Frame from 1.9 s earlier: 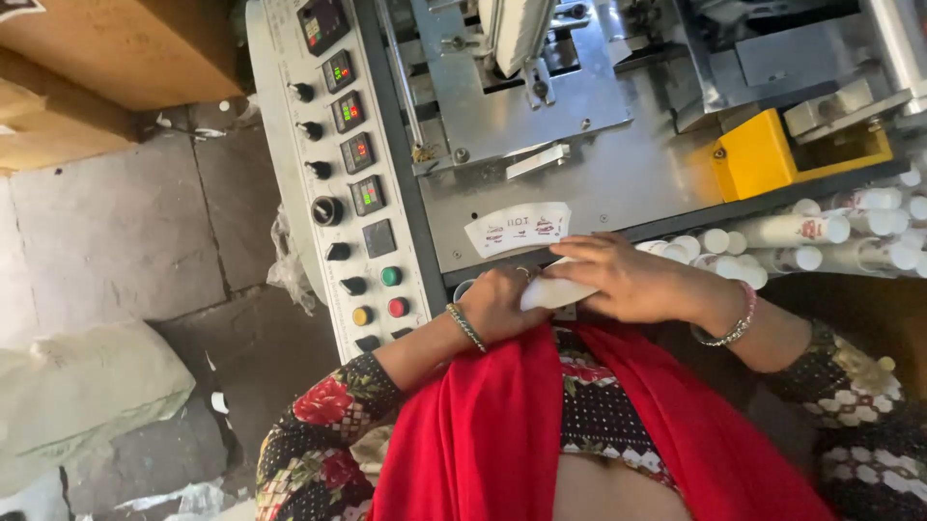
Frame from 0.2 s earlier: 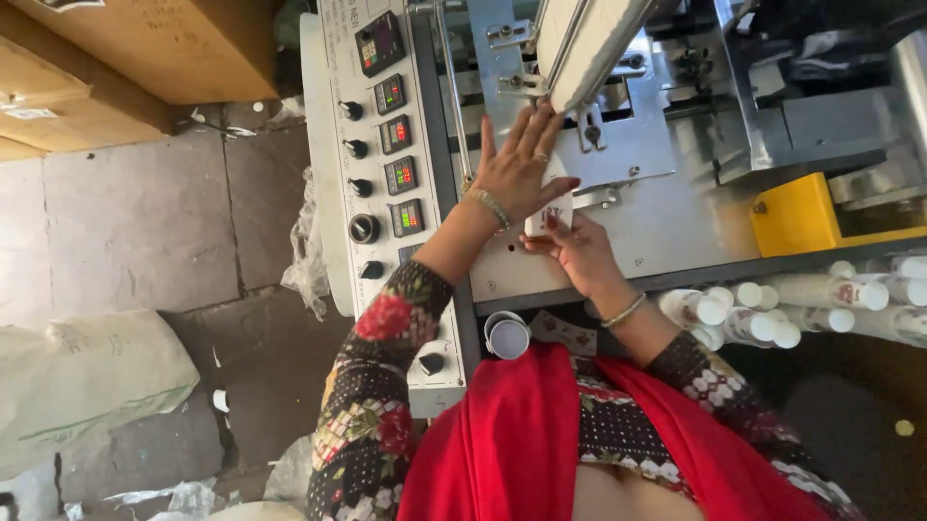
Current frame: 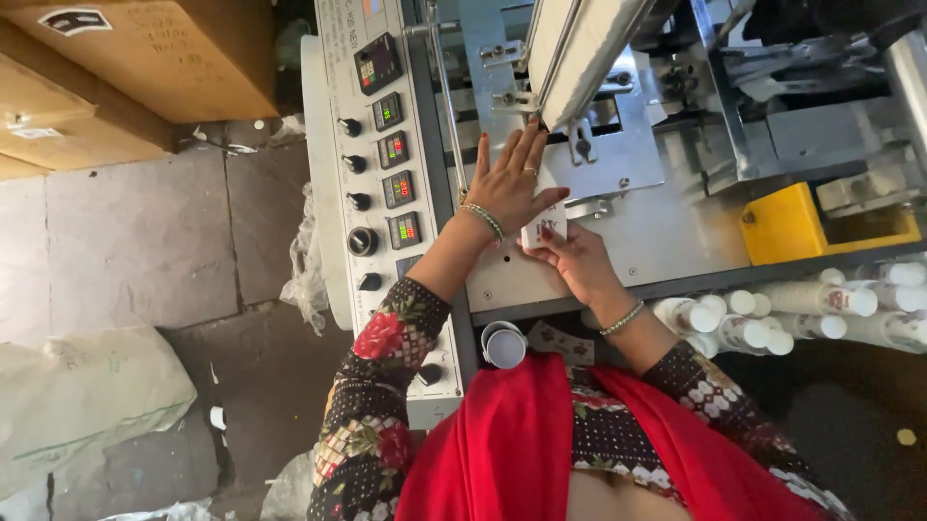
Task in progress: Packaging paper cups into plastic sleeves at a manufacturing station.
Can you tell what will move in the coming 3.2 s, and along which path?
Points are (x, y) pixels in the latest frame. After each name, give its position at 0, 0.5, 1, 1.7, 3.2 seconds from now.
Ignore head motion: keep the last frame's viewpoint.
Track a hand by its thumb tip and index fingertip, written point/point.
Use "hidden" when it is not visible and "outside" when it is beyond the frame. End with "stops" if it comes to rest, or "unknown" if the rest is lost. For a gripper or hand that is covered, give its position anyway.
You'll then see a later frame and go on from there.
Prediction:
flat printed paper cup blank: (545, 214) (546, 157) (548, 48) hidden hidden
left hand: (564, 191)/(537, 132) (527, 332)/(527, 291) (505, 366)/(507, 327) (516, 268)/(504, 227) (711, 412)/(717, 413)

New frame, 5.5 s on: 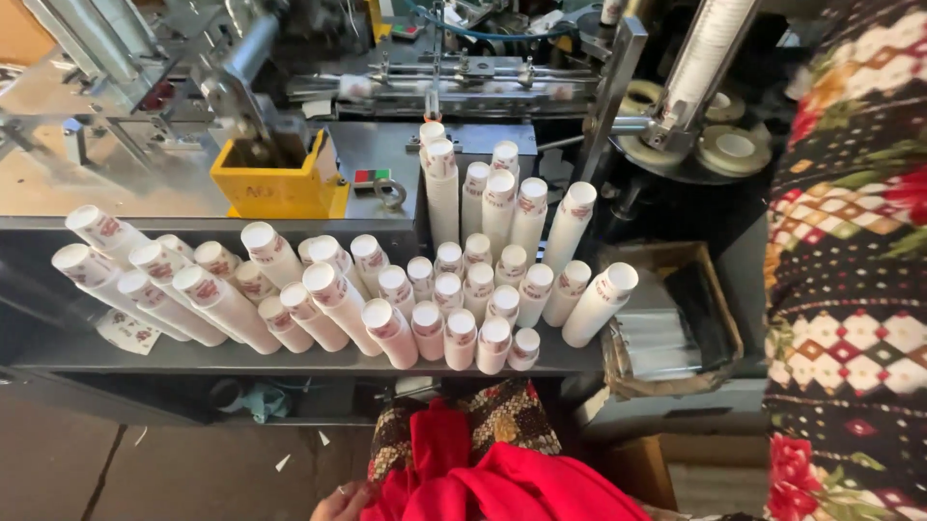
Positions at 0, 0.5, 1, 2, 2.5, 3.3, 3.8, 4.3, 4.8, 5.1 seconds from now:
long stack of paper cups: (705, 51) (715, 223) (579, 371) (554, 303) (579, 292) (573, 315) (588, 326) (544, 312) (547, 305) (543, 302)
short stack of paper cups: hidden hidden hidden hidden hidden (496, 339) (532, 279) stops
left hand: (367, 485)/(374, 479) (377, 350)/(402, 339) (451, 438)/(440, 414) (491, 367)/(474, 375) (487, 352)/(492, 366) (504, 366)/(486, 376) (522, 355)/(515, 361) (485, 365)/(487, 377) (490, 354)/(498, 365) (490, 350)/(499, 370)

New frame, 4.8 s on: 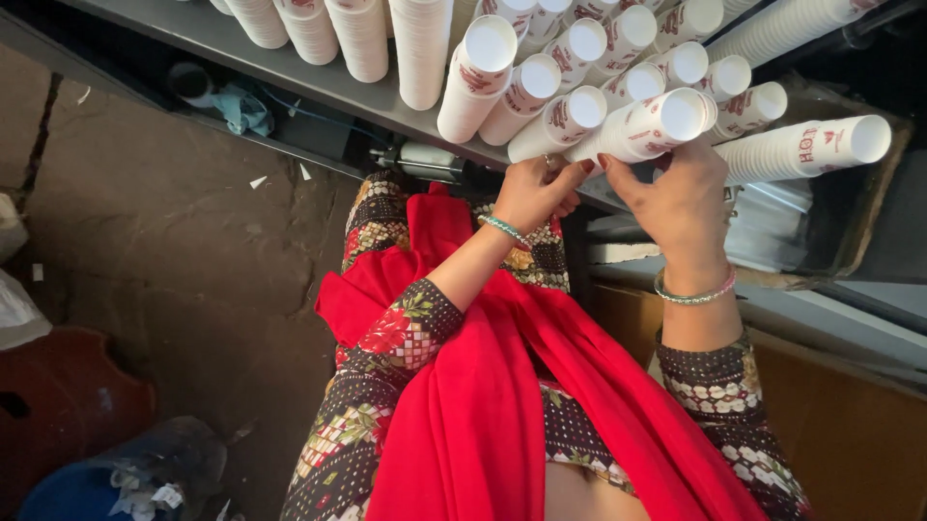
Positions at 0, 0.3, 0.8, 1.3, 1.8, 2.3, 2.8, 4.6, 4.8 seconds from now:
long stack of paper cups: (640, 130) (648, 126) outside hidden hidden hidden hidden hidden hidden
tall stack of paper cups: (800, 149) (800, 149) (800, 149) (857, 147) (682, 105) (696, 104) (842, 140) hidden hidden
short stack of paper cups: hidden hidden (666, 154) (682, 125) (645, 81) (645, 81) (645, 81) hidden hidden
short stack of paper cups: hidden hidden hidden hidden hidden hidden (586, 137) (680, 169) (680, 169)
left hand: (587, 165)/(581, 182) (586, 160)/(579, 189) (618, 186)/(580, 182) (615, 161)/(595, 165) (566, 179)/(540, 187) (593, 165)/(582, 185) (582, 179)/(564, 199) (405, 116)/(405, 129) outside
right hand: (602, 156)/(634, 132) (623, 146)/(660, 117) (883, 158)/outside (756, 175)/(799, 146) (612, 153)/(649, 123) (614, 153)/(639, 125) (691, 162)/(713, 132) (786, 129)/(785, 137) unknown

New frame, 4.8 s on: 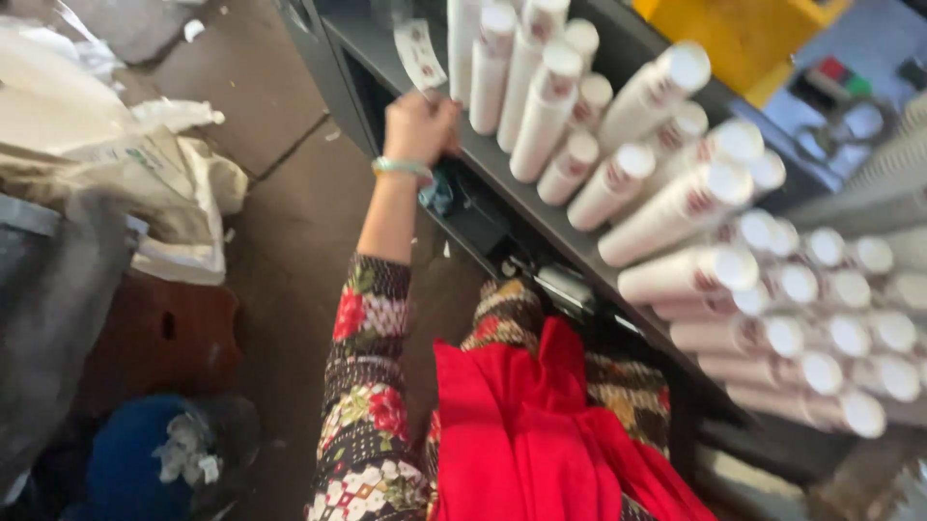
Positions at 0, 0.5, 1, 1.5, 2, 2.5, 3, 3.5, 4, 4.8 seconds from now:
clear water bottle with grey cap: hidden outside (446, 104) (510, 343) (513, 352) outside hidden hidden (613, 483) (392, 119)
left hand: (457, 102)/(452, 115) outside (468, 145)/(419, 81) (514, 370)/(516, 306) (516, 381)/(524, 318) outside unknown

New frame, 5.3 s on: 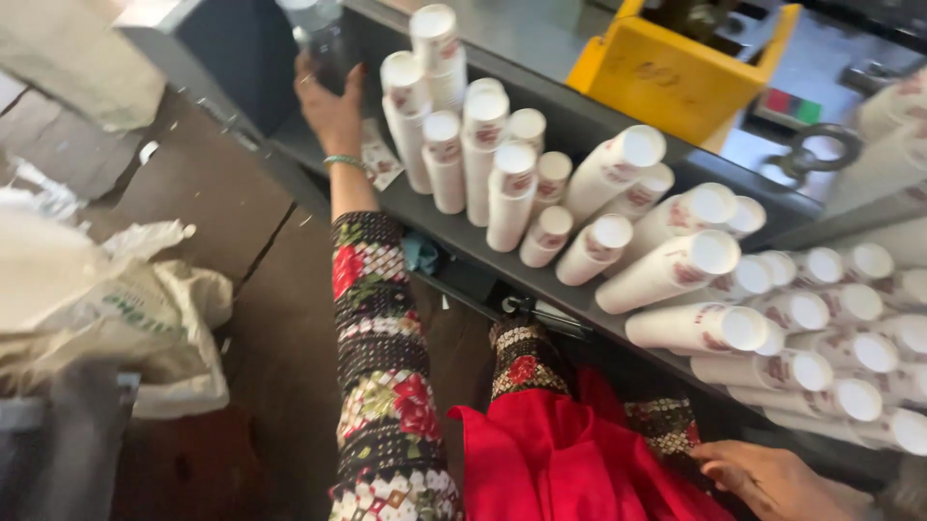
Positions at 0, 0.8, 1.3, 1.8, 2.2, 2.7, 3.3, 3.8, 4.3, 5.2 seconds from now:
short stack of paper cups: (855, 427) (855, 427) (855, 427) (855, 427) (855, 427) (855, 427) (855, 427) (855, 427) (855, 427) (769, 457)
clear plastic sleeve: hidden hidden hidden outside outside outside outside outside outside (797, 476)
left hand: (360, 67)/(302, 52) outside outside outside outside outside outside outside outside (743, 420)/(743, 418)
right hand: (711, 469)/(697, 450) outside outside outside outside outside outside outside outside (807, 429)/(818, 433)

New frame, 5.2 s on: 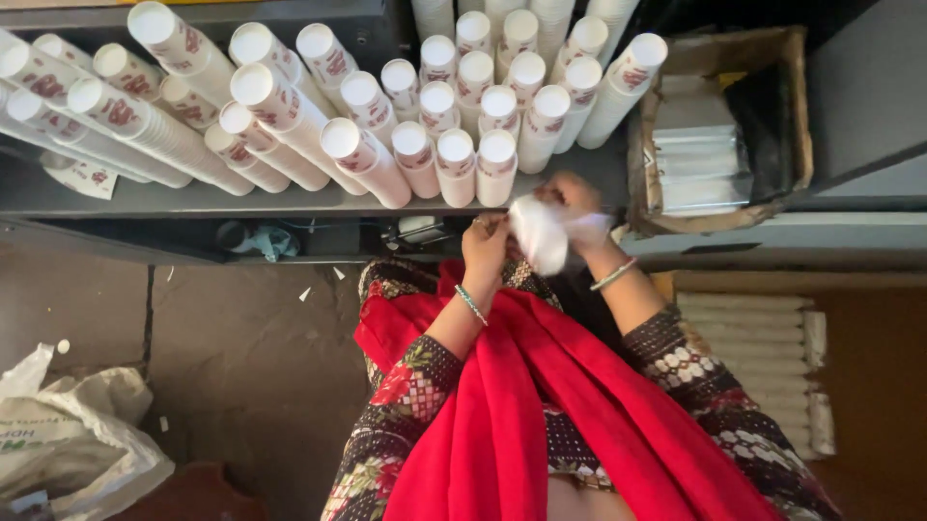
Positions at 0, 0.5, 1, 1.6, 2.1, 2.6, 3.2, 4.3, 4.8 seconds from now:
short stack of paper cups: (542, 129) (542, 129) (542, 129) (542, 129) (542, 129) (523, 162) (522, 197) stops
short stack of paper cups: (539, 234) (561, 269) (766, 312) hidden hidden hidden hidden hidden hidden
clear plastic sleeve: (558, 234) (560, 261) (764, 309) hidden hidden hidden hidden hidden hidden
clear plastic sleeve: hidden hidden hidden (674, 134) (586, 274) (517, 305) (538, 264) (557, 362) (574, 352)
left hand: (507, 220)/(510, 219) (574, 238)/(578, 205) (562, 232)/(559, 228) (537, 236)/(541, 238) (576, 224)/(573, 223) (523, 272)/(511, 277) (557, 293)/(557, 243) (521, 280)/(531, 262) (564, 316)/(554, 312)
right hand: (539, 195)/(548, 193) (606, 188)/(602, 178) (722, 244)/(723, 246) (681, 106)/(683, 103) (599, 254)/(597, 252) (529, 155)/(536, 125) (554, 252)/(553, 244) (595, 303)/(583, 303) (546, 254)/(552, 253)

